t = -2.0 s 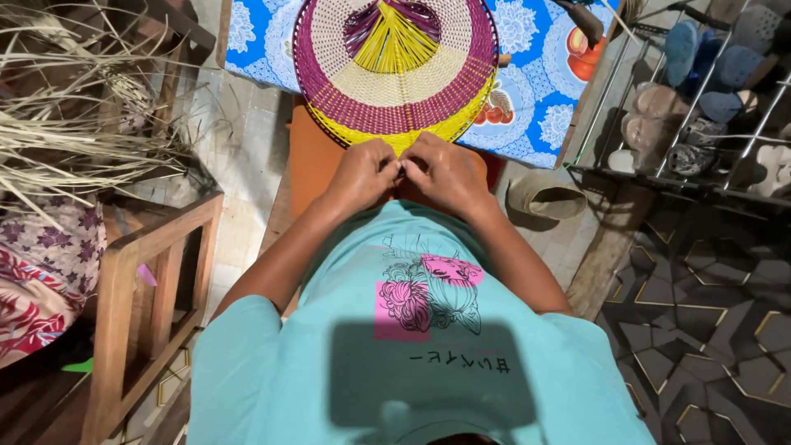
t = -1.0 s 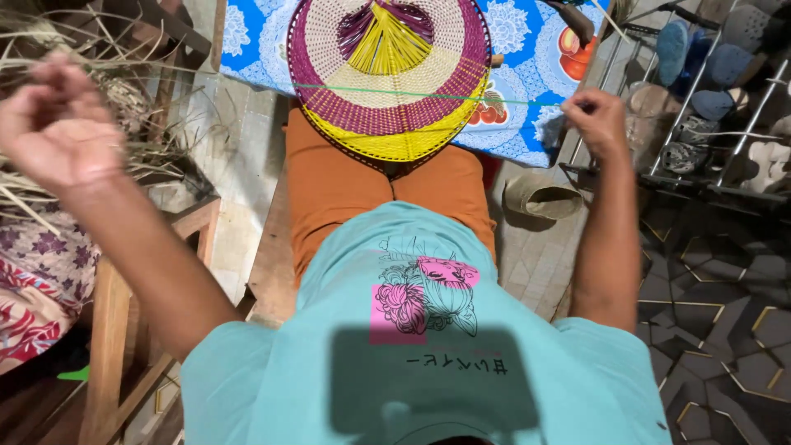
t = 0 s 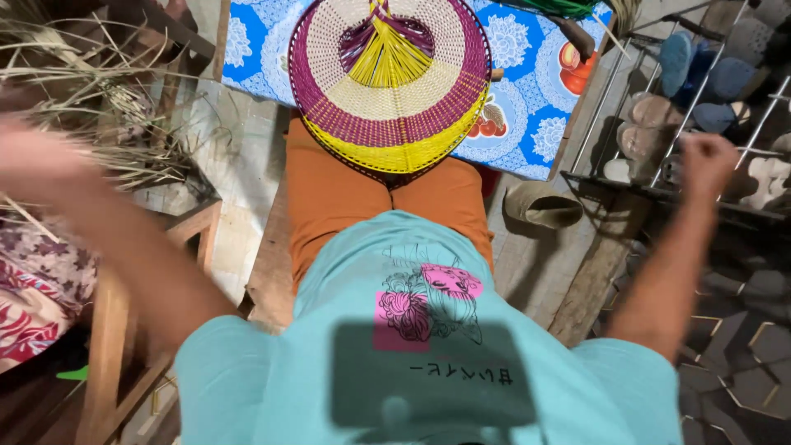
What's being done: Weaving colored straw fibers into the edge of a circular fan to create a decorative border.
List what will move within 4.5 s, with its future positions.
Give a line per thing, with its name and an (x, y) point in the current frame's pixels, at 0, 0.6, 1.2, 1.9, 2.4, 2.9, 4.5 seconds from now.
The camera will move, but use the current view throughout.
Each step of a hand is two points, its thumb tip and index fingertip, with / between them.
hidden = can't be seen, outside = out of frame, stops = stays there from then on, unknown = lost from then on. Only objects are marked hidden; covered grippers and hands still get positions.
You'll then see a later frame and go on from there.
thin green straw strand: (414, 142) (438, 159) (447, 224) (445, 216) (446, 201) (446, 191) (409, 140)
short wooden stick tool: (497, 74) (497, 74) (503, 74) (552, 51) (551, 37) (552, 70) outside
left hand: (28, 140)/(37, 78) (378, 186)/(373, 187) (410, 228)/(411, 229) (413, 219)/(409, 221) (419, 207)/(415, 210) (421, 199)/(414, 202) (389, 151)/(388, 147)
right hand: (680, 139)/(681, 141) (567, 121)/(574, 122) (498, 87)/(496, 63) (548, 81)/(583, 56) (547, 63)/(561, 34) (557, 85)/(560, 91) outside

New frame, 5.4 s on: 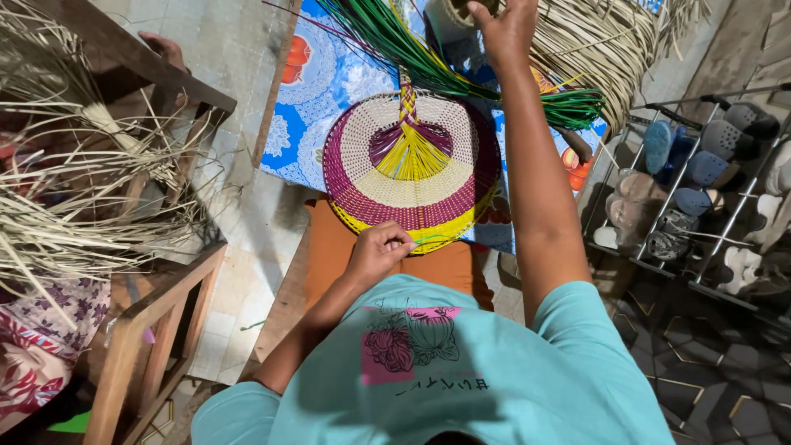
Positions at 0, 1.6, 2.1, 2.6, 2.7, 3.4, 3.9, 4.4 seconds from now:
thin green straw strand: (430, 240) (446, 242) (447, 244) (444, 243) (443, 247) (430, 267) (432, 262) (432, 239)
left hand: (414, 244)/(409, 250) (424, 255)/(424, 252) (425, 257)/(426, 254) (419, 252)/(418, 254) (419, 251)/(417, 252) (418, 273)/(418, 270) (419, 272)/(418, 269) (360, 246)/(363, 246)

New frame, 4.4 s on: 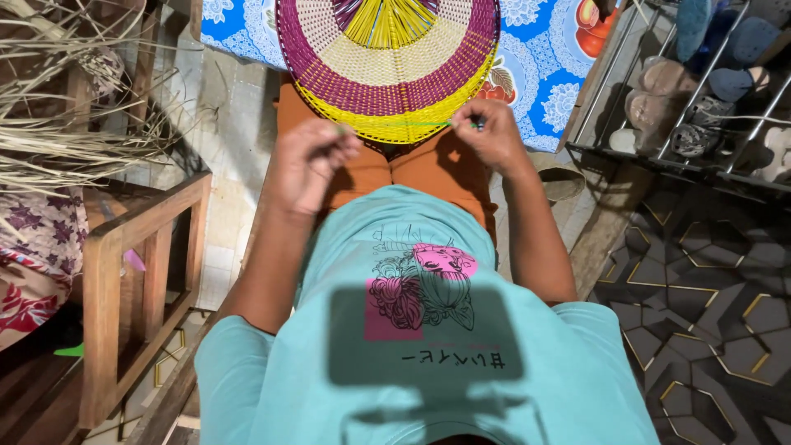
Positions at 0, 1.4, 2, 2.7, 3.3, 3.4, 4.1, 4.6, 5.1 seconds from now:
round woven straw fan: (388, 35) (388, 35) (388, 35) (388, 35) (373, 38) (372, 44) (384, 18) (375, 19) (375, 20)
thin green straw strand: (418, 124) (433, 54) (422, 93) (412, 132) (530, 64) (532, 68) (546, 58) (528, 47) (524, 48)
metal needle: hidden hidden hidden hidden (435, 99) (442, 100) (454, 75) (433, 57) (425, 58)
left hand: (330, 132)/(333, 131) (410, 124)/(416, 124) (387, 156)/(388, 152) (370, 148)/(365, 153) (352, 141)/(348, 133) (347, 148)/(342, 137) (362, 120)/(367, 125) (376, 74)/(378, 74) (387, 70)/(375, 73)
right hand: (458, 125)/(453, 124) (525, 104)/(511, 76) (577, 103)/(573, 77) (421, 124)/(428, 125) (448, 91)/(457, 92) (456, 88)/(464, 92) (471, 62)/(480, 75) (456, 57)/(459, 70) (450, 60)/(454, 71)

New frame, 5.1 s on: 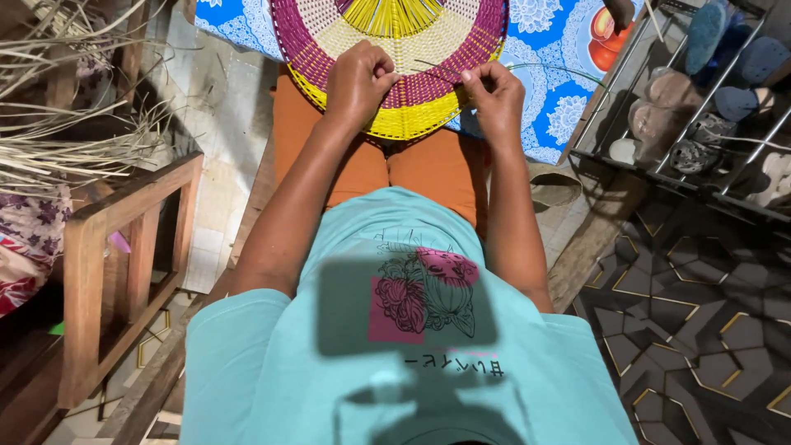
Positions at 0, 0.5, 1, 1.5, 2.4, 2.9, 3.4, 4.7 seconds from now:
thin green straw strand: (544, 67) (556, 78) (551, 76) (551, 77) (549, 57) (550, 57) (552, 82) (555, 73)
metal needle: (439, 68) (431, 76) (425, 83) (424, 84) (426, 89) (426, 89) (424, 89) (429, 80)
left hand: (397, 76)/(386, 79) (400, 79)/(383, 79) (401, 79)/(382, 79) (400, 85)/(384, 79) (403, 98)/(385, 78) (405, 106)/(385, 78) stops
right hand: (465, 72)/(468, 84) (459, 73)/(470, 86) (451, 78)/(463, 92) (452, 77)/(466, 94) (453, 80)/(465, 96) (454, 80)/(466, 97) (452, 83)/(464, 99) (468, 81)/(471, 94)

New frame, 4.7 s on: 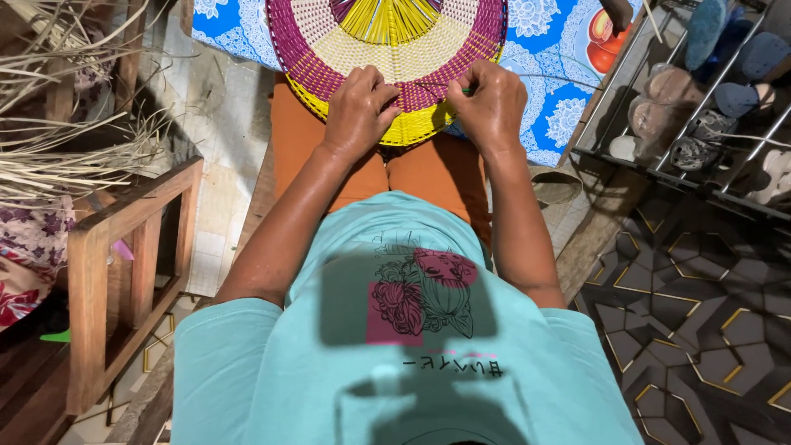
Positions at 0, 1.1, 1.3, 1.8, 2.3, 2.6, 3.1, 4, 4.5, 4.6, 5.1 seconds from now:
thin green straw strand: (551, 77) (556, 66) (555, 66) (555, 64) (560, 46) (564, 46) (568, 47) (562, 47) stops
left hand: (400, 110)/(390, 97) (397, 108)/(396, 86) (398, 110)/(399, 85) (397, 108)/(400, 87) (398, 94)/(400, 83) (397, 94)/(400, 83) (405, 105)/(400, 78) stops
right hand: (464, 85)/(467, 99) (462, 76)/(465, 86) (457, 76)/(460, 88) (461, 78)/(465, 87) (455, 69)/(469, 82) (453, 70)/(473, 83) (448, 75)/(466, 80) (446, 82)/(466, 79) stops

